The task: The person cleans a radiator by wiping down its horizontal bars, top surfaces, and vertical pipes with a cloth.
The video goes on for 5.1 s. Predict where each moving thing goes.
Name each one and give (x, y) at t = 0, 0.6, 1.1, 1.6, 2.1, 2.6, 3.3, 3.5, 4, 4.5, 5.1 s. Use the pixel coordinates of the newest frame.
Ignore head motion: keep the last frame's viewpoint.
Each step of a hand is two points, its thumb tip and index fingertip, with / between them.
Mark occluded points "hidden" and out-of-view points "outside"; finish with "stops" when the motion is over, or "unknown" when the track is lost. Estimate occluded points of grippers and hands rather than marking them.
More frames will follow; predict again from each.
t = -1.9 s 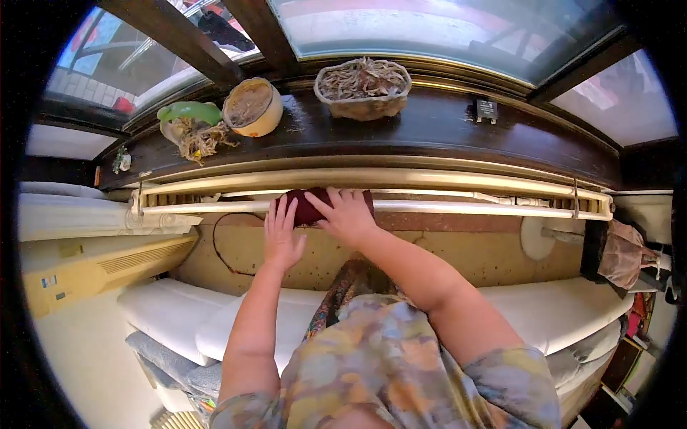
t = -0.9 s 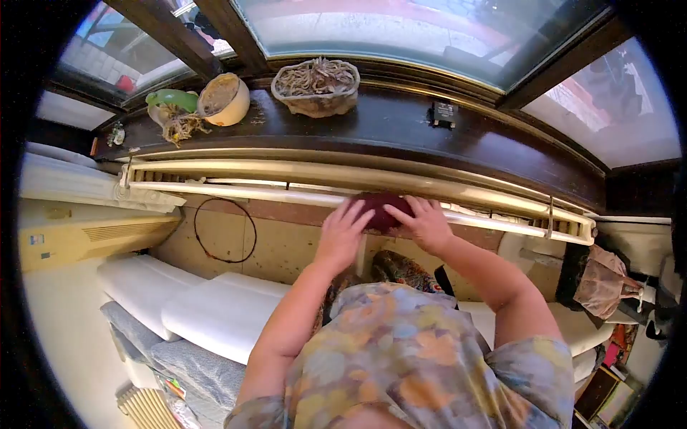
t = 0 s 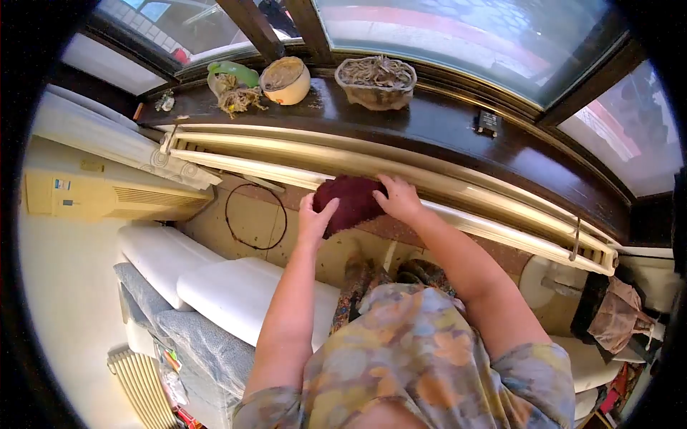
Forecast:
dark red cloth: (350, 203) (432, 218) (404, 200) (310, 175) (421, 206) (528, 241) (383, 187) (392, 187) (425, 198) (347, 179) (294, 167)
left hand: (337, 201)/(328, 195) (412, 226)/(406, 218) (356, 255)/(351, 246) (307, 278)/(307, 273) (338, 260)/(339, 255) (351, 261)/(353, 257) (327, 259)/(327, 255) (336, 239)/(338, 233) (359, 230)/(361, 223) (297, 284)/(296, 281) (286, 290)/(288, 287)
right hand: (378, 191)/(379, 175) (459, 206)/(456, 190) (403, 212)/(406, 186) (311, 184)/(308, 169) (429, 218)/(422, 191) (527, 252)/(528, 226) (392, 194)/(385, 166) (401, 183)/(403, 156) (438, 193)/(433, 162) (345, 164)/(345, 147) (301, 152)/(300, 141)

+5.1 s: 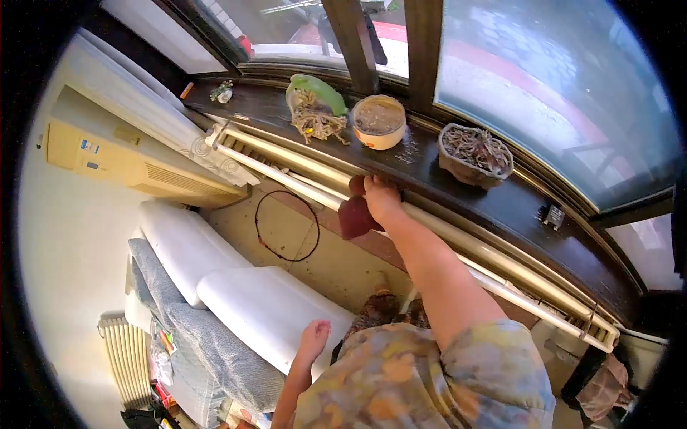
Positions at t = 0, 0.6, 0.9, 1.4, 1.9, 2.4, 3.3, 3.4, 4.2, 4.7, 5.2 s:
dark red cloth: (360, 208) (524, 293) (535, 298) (478, 267) (368, 208) (287, 199) (283, 262) (285, 266) (285, 301) (284, 299) (301, 294)
left hand: (326, 327)/(328, 323) (373, 314)/(373, 310) (369, 320)/(368, 317) (340, 316)/(342, 313) (310, 324)/(310, 322) (302, 314)/(303, 311) (284, 295)/(264, 270) (286, 297)/(266, 274) (247, 286)/(248, 284) (242, 280)/(242, 280) (257, 256)/(251, 248)
right hand: (370, 195)/(371, 183) (532, 285)/(536, 267) (541, 290)/(547, 271) (472, 255)/(476, 231) (358, 194)/(361, 177) (288, 187)/(278, 174) (302, 236)/(272, 235) (307, 240)/(276, 238) (307, 260)/(287, 263) (313, 274)/(304, 272) (310, 280)/(294, 286)

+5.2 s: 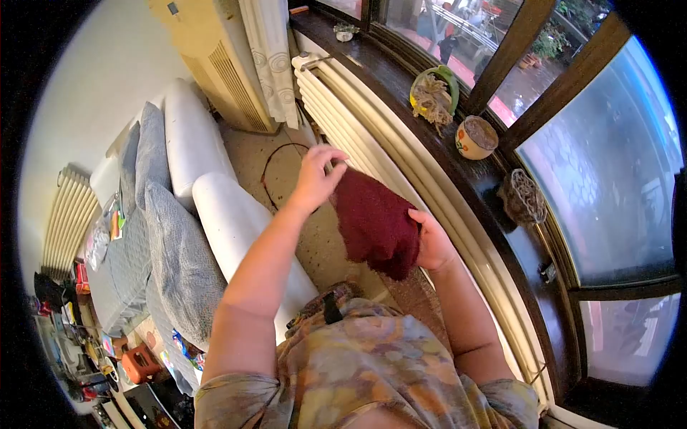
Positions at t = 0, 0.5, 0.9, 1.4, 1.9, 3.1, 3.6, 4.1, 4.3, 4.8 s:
dark red cloth: (376, 222) (371, 257) (407, 251) (485, 282) (484, 283) (362, 135) (415, 200) (479, 301) (458, 268) (388, 174)
left hand: (343, 169)/(341, 159) (342, 224)/(378, 230) (403, 251)/(413, 249) (456, 288)/(460, 275) (365, 272)/(362, 268) (278, 286)/(282, 284) (320, 286)/(323, 282) (352, 302)/(354, 298) (329, 309)/(332, 304) (319, 311)/(321, 306)
right hand: (410, 209)/(382, 210) (372, 241)/(366, 234) (435, 266)/(443, 254) (484, 287)/(500, 273) (477, 307)/(486, 276) (365, 150)/(371, 123) (419, 222)/(423, 186) (476, 315)/(487, 284) (459, 284)/(465, 250) (392, 188)/(391, 152)

